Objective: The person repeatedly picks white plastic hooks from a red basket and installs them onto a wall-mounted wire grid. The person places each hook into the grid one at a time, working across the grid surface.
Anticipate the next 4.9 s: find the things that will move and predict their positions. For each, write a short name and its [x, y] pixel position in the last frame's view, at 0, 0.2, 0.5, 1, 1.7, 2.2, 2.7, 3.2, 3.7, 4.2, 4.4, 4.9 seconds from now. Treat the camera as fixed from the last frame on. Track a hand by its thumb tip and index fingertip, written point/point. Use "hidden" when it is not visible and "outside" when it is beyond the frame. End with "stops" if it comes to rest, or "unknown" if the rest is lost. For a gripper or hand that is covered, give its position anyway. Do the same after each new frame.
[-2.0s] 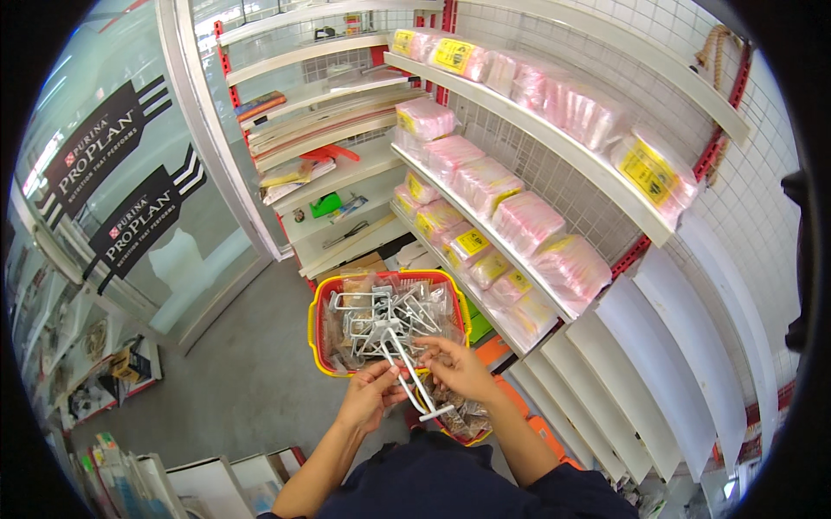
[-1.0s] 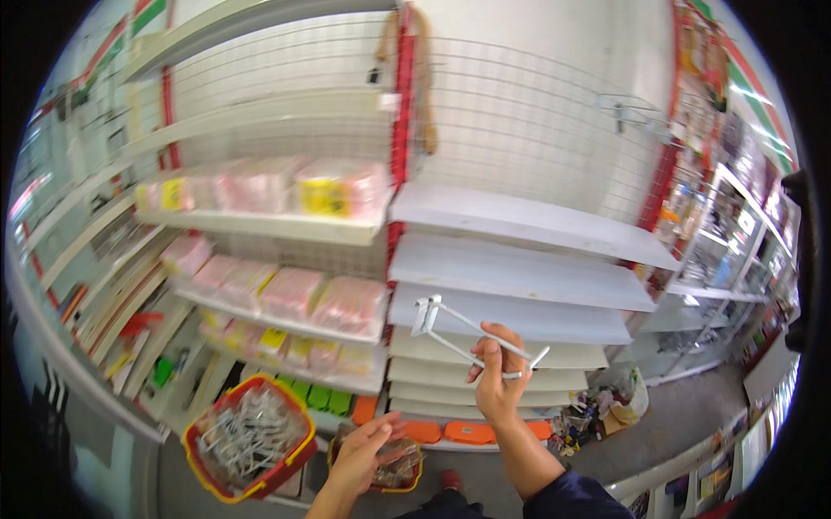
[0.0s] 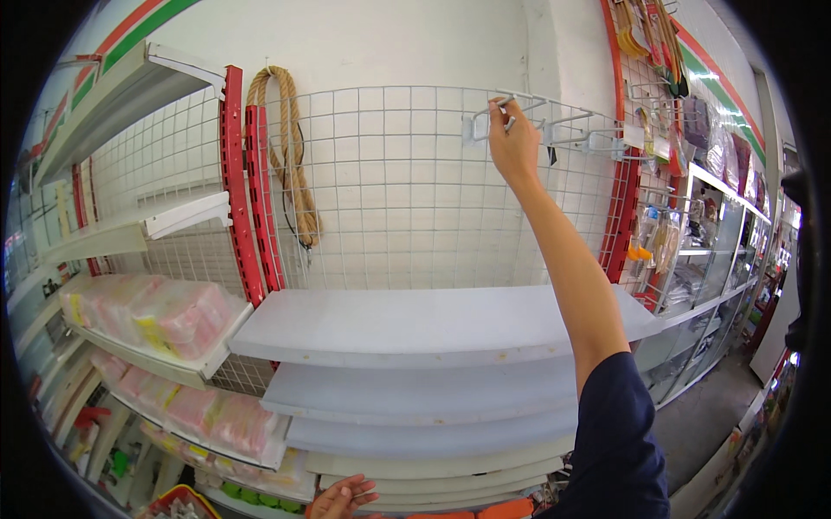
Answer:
white double-prong display hook: [493, 119] [482, 103] [473, 99] [469, 111] stops
left hand: [347, 487]/[359, 475] [346, 479]/[359, 469] [341, 473]/[354, 464] [341, 471]/[354, 462] [328, 485]/[342, 477] outside/[291, 511] outside unknown
right hand: [493, 105]/[493, 105] [485, 89]/[485, 91] [475, 84]/[478, 87] [470, 98]/[475, 102] [426, 221]/[451, 219] [355, 448]/[336, 412] outside outside outside outside outside outside

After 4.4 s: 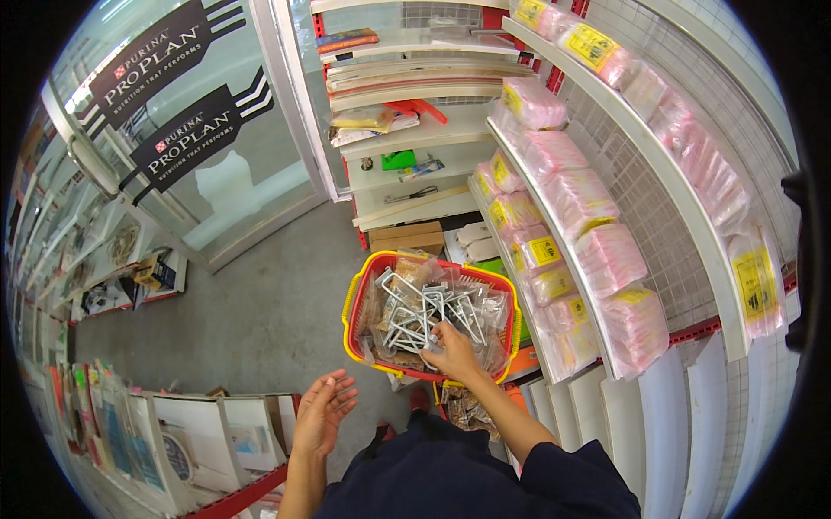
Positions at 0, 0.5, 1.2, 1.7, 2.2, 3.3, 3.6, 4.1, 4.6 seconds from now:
white double-prong display hook: hidden [435, 310] [446, 325] [452, 345] [429, 396] [650, 514] outside hidden hidden
right hand: [422, 357]/[434, 337] [433, 321]/[445, 318] [441, 327]/[441, 333] [452, 348]/[452, 349] [451, 406]/[437, 402] outside/[677, 517] outside unknown

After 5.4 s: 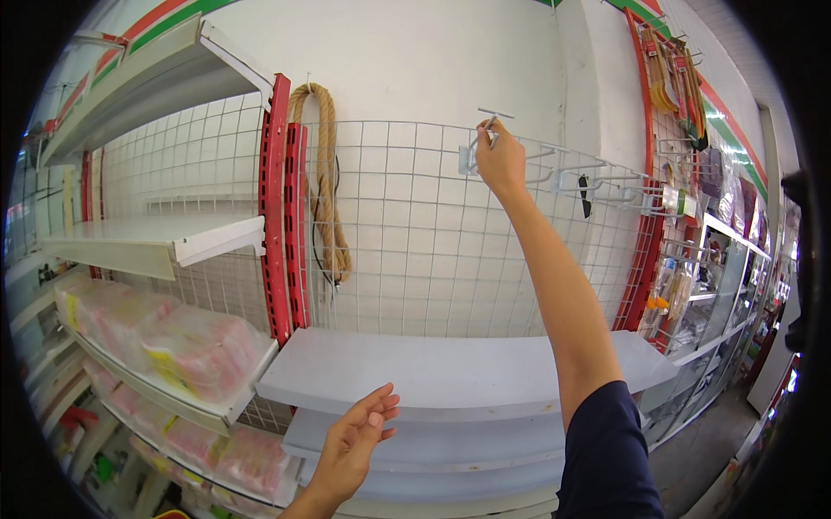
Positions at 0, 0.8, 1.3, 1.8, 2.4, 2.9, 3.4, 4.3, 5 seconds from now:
left hand: [379, 413]/[388, 389] [393, 411]/[404, 389] [399, 410]/[410, 391] [349, 443]/[361, 420] unknown
right hand: [482, 130]/[482, 130] [469, 145]/[477, 144] [453, 206]/[478, 186] [380, 415]/[363, 378] unknown

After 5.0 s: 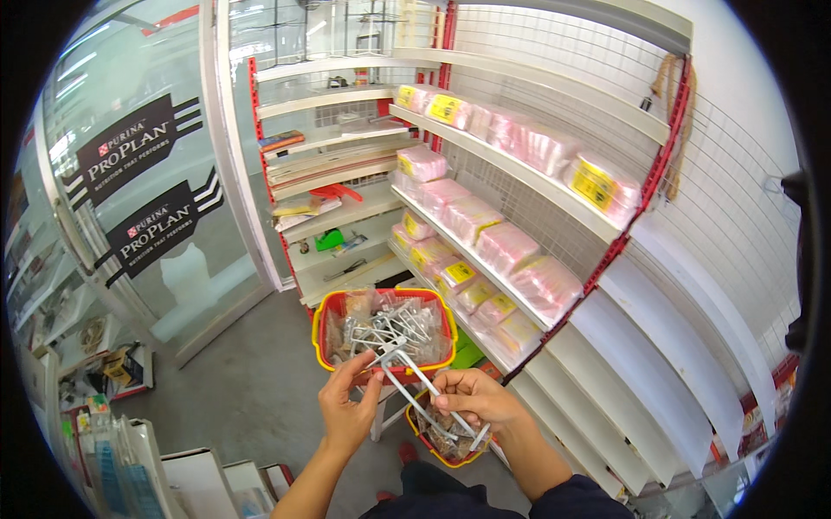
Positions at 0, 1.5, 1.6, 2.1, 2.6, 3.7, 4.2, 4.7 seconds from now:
white double-prong display hook: [426, 392] [751, 243] [760, 231] [759, 161] [754, 148] [752, 157] stops
left hand: [377, 375]/[368, 358] [717, 240]/[713, 238] [720, 227]/[714, 225] [703, 193]/[708, 207] [691, 195]/[698, 210] [691, 203]/[699, 219] [683, 205]/[692, 218] [607, 236]/[622, 241]
right hand: [433, 398]/[438, 402] [734, 258]/[747, 231] [739, 246]/[751, 222] [749, 166]/[758, 151] [746, 152]/[753, 138] [743, 166]/[754, 151] [711, 218]/[715, 202] [658, 263]/[659, 246]

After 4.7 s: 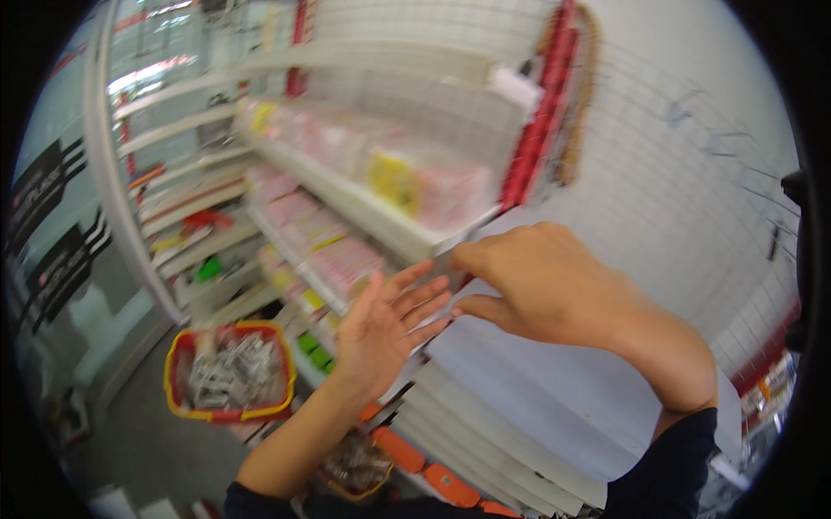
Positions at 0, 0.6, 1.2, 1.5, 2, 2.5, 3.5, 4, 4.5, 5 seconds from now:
white display hook with label holder: hidden hidden hidden [207, 368] [177, 354] [180, 315] [525, 249] [650, 142] [643, 68] [630, 58]
left hand: [368, 269]/[427, 266] [212, 384]/[242, 384] [172, 401]/[193, 403] [172, 399]/[192, 401] [180, 391]/[195, 393] [226, 337]/[239, 337] [530, 280]/[532, 299] [600, 170]/[614, 208] [559, 176]/[580, 214] unknown
right hand: [476, 308]/[482, 275] [250, 329]/[270, 328] [247, 380]/[251, 378] [239, 386]/[244, 383] [221, 369]/[219, 372] [236, 362]/[228, 359] [554, 284]/[545, 226] [652, 154]/[648, 132] [646, 63]/[641, 61] [634, 53]/[637, 56]

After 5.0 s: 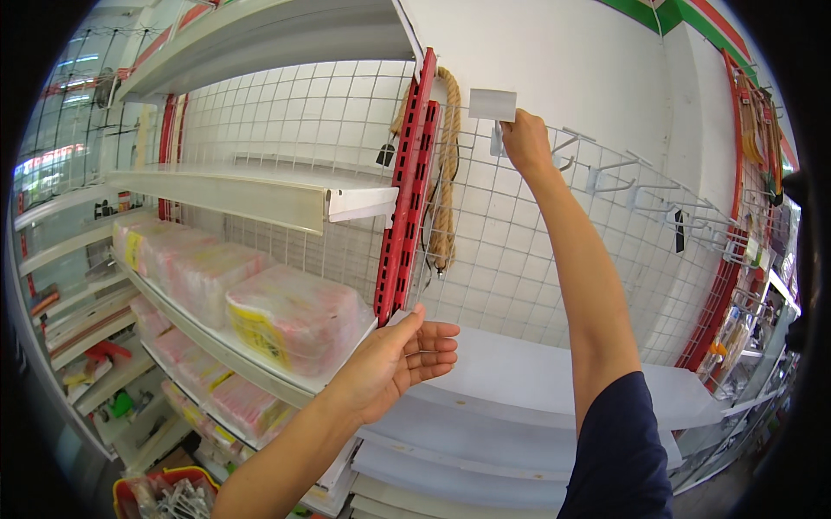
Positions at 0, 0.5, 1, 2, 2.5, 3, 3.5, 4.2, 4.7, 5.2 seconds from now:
white display hook with label holder: [495, 121] [497, 134] stops
white double-prong display hook: hidden hidden hidden hidden hidden [196, 512] [179, 504] [209, 493] outside outside
right hand: [499, 114]/[502, 116] [501, 128]/[505, 129] [510, 154]/[514, 137] outside outside/[190, 514] outside [183, 516]/[184, 512] [203, 503]/[205, 501] outside outside

